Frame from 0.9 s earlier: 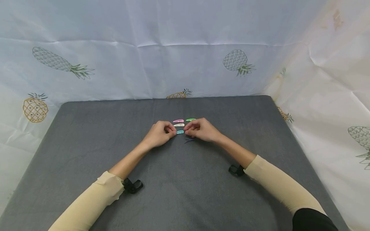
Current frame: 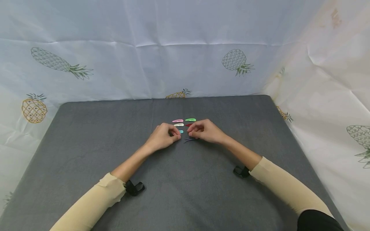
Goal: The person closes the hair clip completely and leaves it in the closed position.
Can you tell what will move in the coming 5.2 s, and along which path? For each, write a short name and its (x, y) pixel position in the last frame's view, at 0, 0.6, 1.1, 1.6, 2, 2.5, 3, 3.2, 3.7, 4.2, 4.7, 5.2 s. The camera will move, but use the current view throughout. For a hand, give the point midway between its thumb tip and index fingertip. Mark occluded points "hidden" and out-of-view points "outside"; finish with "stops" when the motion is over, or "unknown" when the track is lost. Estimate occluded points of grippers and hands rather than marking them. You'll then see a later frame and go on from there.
purple snap hair clip: (189, 141) (188, 140) (189, 140) (189, 140) (189, 142) (190, 142) (190, 142) (190, 141) (190, 135) (190, 134) (190, 134) (189, 131)
left hand: (180, 138) (183, 141) (185, 143) (185, 142) (185, 142) (187, 145) (187, 146) (187, 145) (186, 137) (187, 137) (185, 136) (184, 134)
right hand: (189, 134) (192, 138) (193, 141) (194, 141) (193, 142) (193, 142) (194, 142) (194, 141) (193, 136) (194, 135) stops

